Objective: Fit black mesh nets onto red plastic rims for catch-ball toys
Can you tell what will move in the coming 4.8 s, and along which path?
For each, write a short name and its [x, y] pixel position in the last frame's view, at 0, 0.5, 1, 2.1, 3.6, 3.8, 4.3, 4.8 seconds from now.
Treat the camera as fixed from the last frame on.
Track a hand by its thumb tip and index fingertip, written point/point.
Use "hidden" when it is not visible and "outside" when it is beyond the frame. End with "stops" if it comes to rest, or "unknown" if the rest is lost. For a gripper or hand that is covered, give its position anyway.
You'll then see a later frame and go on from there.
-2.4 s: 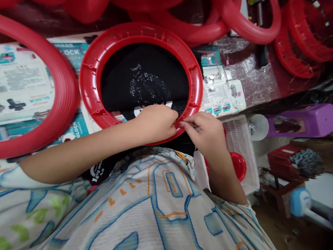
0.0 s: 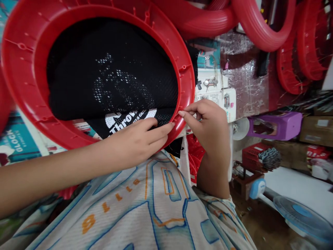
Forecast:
red plastic rim with pegs: [100, 71] [102, 71] [107, 81] [102, 74] [96, 75] [96, 75] [92, 75] [93, 79]
left hand: [158, 143]/[167, 137] [167, 131]/[163, 123] [170, 126]/[161, 129] [146, 144]/[141, 143] [153, 134]/[143, 138] [152, 132]/[144, 137] [149, 133]/[147, 137] [149, 132]/[147, 136]
right hand: [182, 110]/[181, 113] [176, 121]/[174, 125] [178, 121]/[175, 126] [157, 138]/[156, 139] [161, 132]/[166, 140] stops

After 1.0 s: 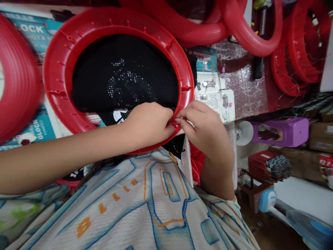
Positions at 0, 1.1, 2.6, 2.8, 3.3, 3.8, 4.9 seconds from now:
red plastic rim with pegs: [119, 79] [116, 73] [110, 75] [110, 75] [107, 75] [108, 78] [110, 76]
left hand: [172, 121]/[163, 125] [150, 136]/[145, 137] [156, 129]/[147, 133] [155, 127]/[147, 133] [153, 127]/[151, 133] [153, 127]/[150, 131] [147, 133]/[141, 137]
right hand: [179, 116]/[177, 121] [160, 132]/[159, 134] [164, 127]/[168, 134] [164, 127]/[167, 133] [166, 127]/[167, 134] [166, 127]/[167, 134] [168, 124]/[171, 118]

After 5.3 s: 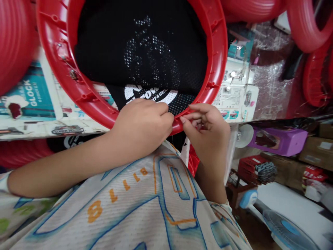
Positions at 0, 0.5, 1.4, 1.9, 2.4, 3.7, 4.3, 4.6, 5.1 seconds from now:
red plastic rim with pegs: [133, 42] [131, 41] [131, 40] [130, 40] [127, 38] [126, 37] [127, 37] [126, 38] [131, 33]
left hand: [170, 118]/[160, 124] [167, 118]/[156, 122] [165, 116]/[157, 121] [155, 118]/[143, 122] [165, 115]/[153, 119] [165, 112]/[156, 119] [165, 110]/[155, 113] [166, 109]/[157, 113] [166, 108]/[158, 110]
right hand: [184, 119]/[187, 105] [191, 111]/[191, 97] [189, 114]/[184, 103] [182, 115]/[180, 105] [176, 120]/[171, 103] [178, 119]/[171, 104] [179, 109]/[175, 105] [178, 109]/[178, 103] [184, 111]/[179, 96]

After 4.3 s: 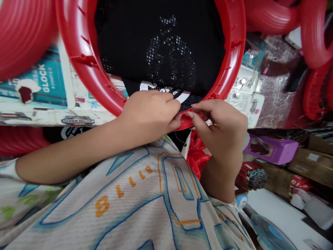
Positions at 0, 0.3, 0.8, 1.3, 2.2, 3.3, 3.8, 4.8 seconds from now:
red plastic rim with pegs: [152, 36] [151, 37] [156, 33] [167, 34] [161, 37] [152, 39] stops
left hand: [177, 111]/[166, 113] [178, 110]/[167, 113] [178, 109]/[168, 111] [112, 99]/[130, 91] [128, 124]/[135, 110] [180, 112]/[173, 113] stops
right hand: [192, 111]/[189, 107] [191, 112]/[192, 105] [196, 114]/[195, 99] [196, 112]/[195, 96] [197, 113]/[195, 97] [196, 114]/[188, 102] [195, 113]/[190, 109] [190, 113]/[205, 102]

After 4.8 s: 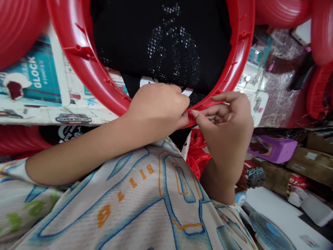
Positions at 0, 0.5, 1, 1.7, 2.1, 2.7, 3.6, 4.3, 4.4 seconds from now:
left hand: [182, 109]/[173, 111] [181, 109]/[170, 111] [178, 111]/[168, 114] [179, 110]/[172, 116] [180, 106]/[172, 113] [172, 108]/[164, 112] [176, 108]/[164, 116] [179, 110]/[165, 116] [179, 109]/[165, 115]
right hand: [194, 111]/[210, 99] [206, 114]/[217, 98] [207, 107]/[220, 88] [191, 117]/[197, 89] [199, 118]/[203, 86] [197, 112]/[209, 90] [191, 118]/[195, 94] [192, 112]/[200, 91] [193, 112]/[199, 89]

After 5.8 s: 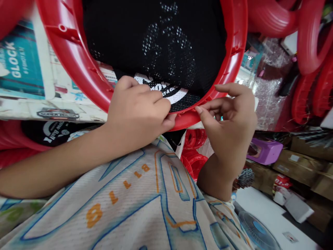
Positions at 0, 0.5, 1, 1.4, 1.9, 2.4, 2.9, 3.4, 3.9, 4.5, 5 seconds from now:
left hand: [171, 107]/[157, 114] [157, 120]/[147, 108] [177, 111]/[167, 117] [174, 112]/[167, 116] [175, 113]/[168, 115] [179, 112]/[168, 115] [178, 111]/[166, 115] [167, 114]/[151, 116] [171, 113]/[160, 122] [170, 110]/[161, 116] [163, 113]/[148, 111]
right hand: [198, 109]/[212, 87] [183, 121]/[197, 98] [186, 121]/[205, 94] [197, 116]/[205, 90] [196, 110]/[198, 97] [192, 116]/[201, 100] [204, 113]/[215, 90] [192, 117]/[205, 99] [187, 123]/[200, 101] [199, 113]/[211, 95] [185, 115]/[201, 99]

